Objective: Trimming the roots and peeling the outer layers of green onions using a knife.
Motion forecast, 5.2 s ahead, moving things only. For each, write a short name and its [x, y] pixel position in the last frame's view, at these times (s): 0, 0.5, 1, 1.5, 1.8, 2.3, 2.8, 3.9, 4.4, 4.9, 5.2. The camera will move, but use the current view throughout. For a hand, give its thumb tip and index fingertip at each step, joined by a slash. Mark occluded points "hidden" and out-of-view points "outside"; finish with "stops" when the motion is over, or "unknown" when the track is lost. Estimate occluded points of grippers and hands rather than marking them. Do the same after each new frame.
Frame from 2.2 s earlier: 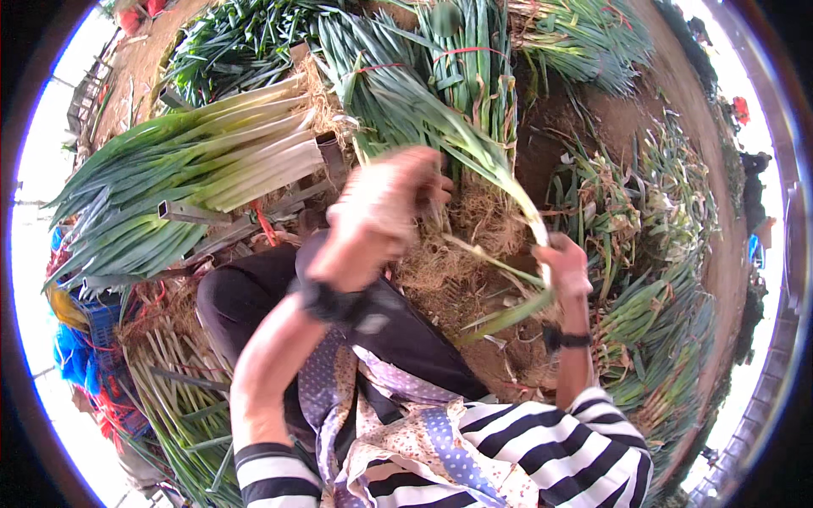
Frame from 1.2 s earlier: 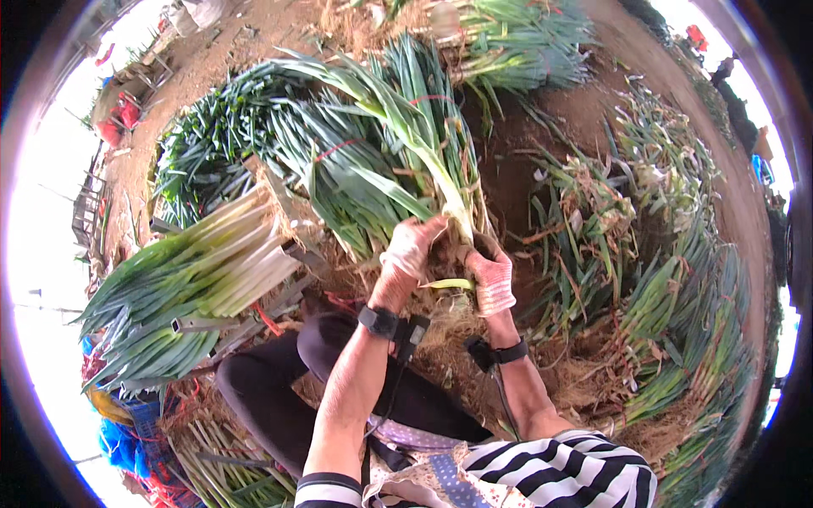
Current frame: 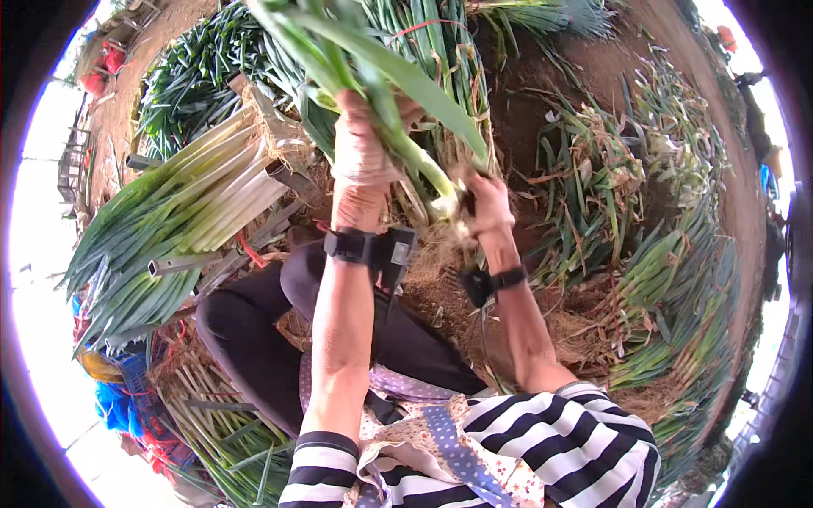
green onion with a curved white stalk: [379, 108] [364, 107] [409, 110] [416, 116] [402, 113] [353, 109] [369, 112] [360, 115] [380, 120] [363, 131] [360, 124]
left hand: [360, 95]/[404, 97] [327, 82]/[375, 73] [399, 84]/[412, 90] [412, 84]/[420, 89] [410, 87]/[413, 95] [320, 72]/[346, 72] [339, 81]/[367, 78] [310, 87]/[382, 109] [333, 81]/[400, 105] [293, 85]/[351, 90] [297, 81]/[344, 79]
right hand: [464, 170]/[459, 165] [548, 223]/[556, 202] [459, 203]/[450, 193] [447, 173]/[454, 143] [456, 249]/[466, 241] [534, 367]/[538, 364] [454, 148]/[476, 112] [471, 224]/[467, 221] [455, 220]/[453, 212] [517, 306]/[522, 305] [517, 280]/[530, 252]

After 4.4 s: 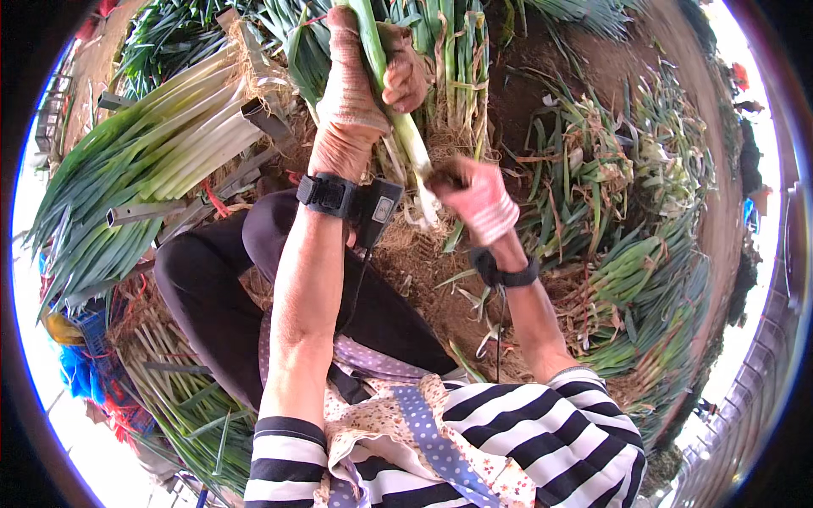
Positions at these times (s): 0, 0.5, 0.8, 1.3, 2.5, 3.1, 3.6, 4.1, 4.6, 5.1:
green onion with a curved white stalk: [376, 61] [353, 73] [349, 69] [338, 70] [341, 67] [370, 67] [429, 88] [421, 92] [127, 76] [131, 158]
left hand: [331, 13]/[402, 49] [283, 16]/[348, 27] [288, 15]/[341, 19] [308, 24]/[331, 33] [292, 31]/[319, 36] [328, 31]/[364, 39] [405, 49]/[432, 57] [365, 30]/[391, 37] unknown
right hand: [437, 184]/[437, 176] [486, 282]/[490, 283] [491, 257]/[507, 229] [450, 246]/[460, 226] [484, 254]/[476, 230] [569, 236]/[591, 212] [513, 277]/[522, 259] [533, 322]/[529, 316] [431, 123]/[422, 95] [233, 78]/[237, 73]

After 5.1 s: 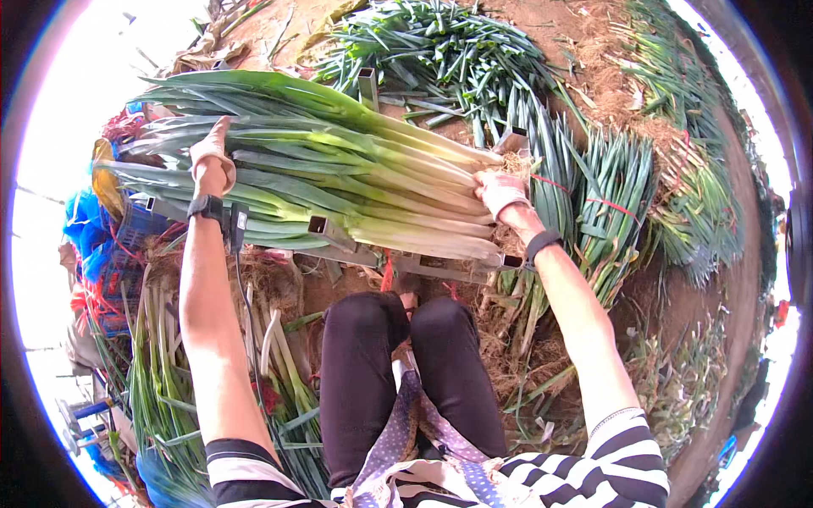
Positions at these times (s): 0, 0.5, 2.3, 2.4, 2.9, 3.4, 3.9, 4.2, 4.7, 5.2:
green onion with a curved white stalk: [349, 157] [366, 158] hidden hidden hidden hidden hidden hidden hidden hidden
thick green onion with broad leaves: hidden hidden [581, 296] [581, 296] [590, 289] [579, 276] [571, 267] [567, 264] [559, 258] [577, 268]
left hand: [233, 109]/[222, 129] [279, 137]/[262, 110] [569, 252]/[574, 258] [571, 255]/[575, 261] [568, 276]/[563, 286] [545, 306]/[541, 316] [550, 316]/[550, 320] [543, 309]/[543, 312] [552, 318]/[548, 325] [560, 319]/[556, 327]
right hand: [481, 189]/[483, 185] [482, 199]/[485, 197] [515, 327]/[523, 331] [506, 327]/[513, 332] [557, 334]/[554, 329] [539, 328]/[533, 326] [525, 322]/[526, 321] [528, 325]/[528, 325] [506, 331]/[509, 324] [516, 323]/[516, 321]

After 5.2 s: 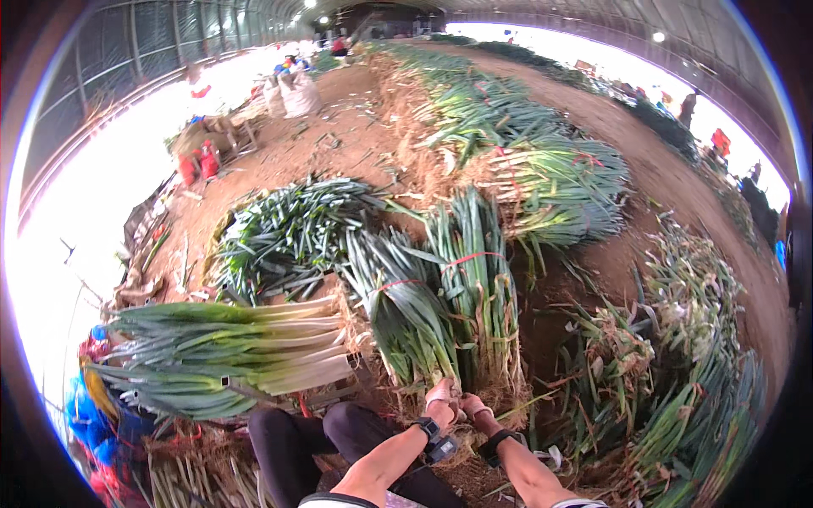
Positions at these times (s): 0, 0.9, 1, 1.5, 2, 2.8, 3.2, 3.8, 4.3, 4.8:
thick green onion with broad leaves: [429, 333] [419, 343] [426, 345] [468, 375] [470, 343] [418, 347] [437, 353] [422, 349] [427, 348] [436, 350]
left hand: [441, 377]/[442, 385] [436, 381]/[437, 388] [445, 383]/[446, 393] [481, 371]/[486, 375] [467, 340]/[472, 332] [380, 315]/[416, 312] [414, 323]/[440, 332] [392, 322]/[419, 333] [396, 321]/[424, 333] [399, 319]/[423, 328]
right hand: [442, 403]/[444, 402] [471, 409]/[480, 404] [470, 403]/[481, 396] [548, 460]/[560, 448] [531, 457]/[545, 445] [555, 438]/[566, 424] [498, 454]/[512, 443] [539, 430]/[540, 423] [570, 460]/[576, 447] [516, 470]/[529, 457]

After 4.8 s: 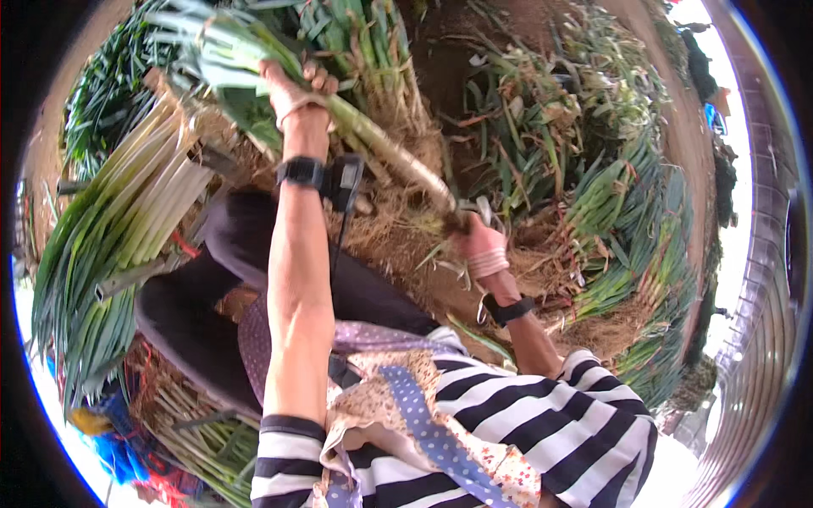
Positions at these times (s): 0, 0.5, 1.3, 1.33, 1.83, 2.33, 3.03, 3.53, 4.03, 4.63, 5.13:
thick green onion with broad leaves: [305, 84] [320, 64] [362, 48] [362, 48] [350, 53] [323, 62] [301, 74] [331, 86] [307, 69] stops
left hand: [250, 63]/[287, 64] [290, 43]/[314, 46] [353, 52]/[359, 50] [353, 55]/[358, 53] [373, 76]/[381, 78] [269, 42]/[317, 37] [268, 36]/[304, 37] [327, 46]/[349, 58] [294, 42]/[312, 40] [307, 37]/[324, 48] [300, 39]/[315, 45]
right hand: [455, 239]/[468, 222] [476, 183]/[514, 144] [435, 179]/[453, 163] [435, 179]/[453, 164] [437, 190]/[441, 171] [428, 211]/[439, 181] [437, 137]/[412, 125] [472, 264]/[475, 258] [429, 148]/[428, 127] [396, 169]/[395, 149] [387, 184]/[386, 175]

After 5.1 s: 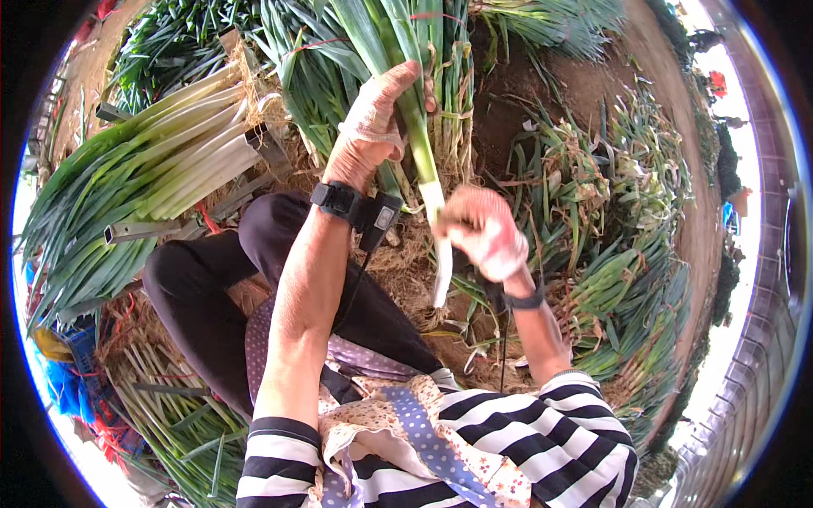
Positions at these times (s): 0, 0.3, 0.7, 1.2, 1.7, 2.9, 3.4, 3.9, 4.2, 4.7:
thick green onion with broad leaves: [408, 97] [400, 96] [363, 97] [313, 90] [366, 93] [190, 73] [103, 136] [145, 166] [153, 171] hidden
left hand: [414, 65]/[424, 75] [405, 63]/[414, 69] [339, 30]/[358, 47] [264, 49]/[324, 55] [335, 58]/[386, 90] [141, 96]/[220, 8] unknown
right hand: [447, 229]/[449, 221] [450, 310]/[461, 296] [482, 368]/[489, 369] [493, 246]/[496, 230] [442, 286]/[446, 265] [486, 226]/[483, 201] [278, 67]/[266, 52] [280, 105]/[277, 91] [260, 111]/[262, 103] [410, 103]/[406, 108]

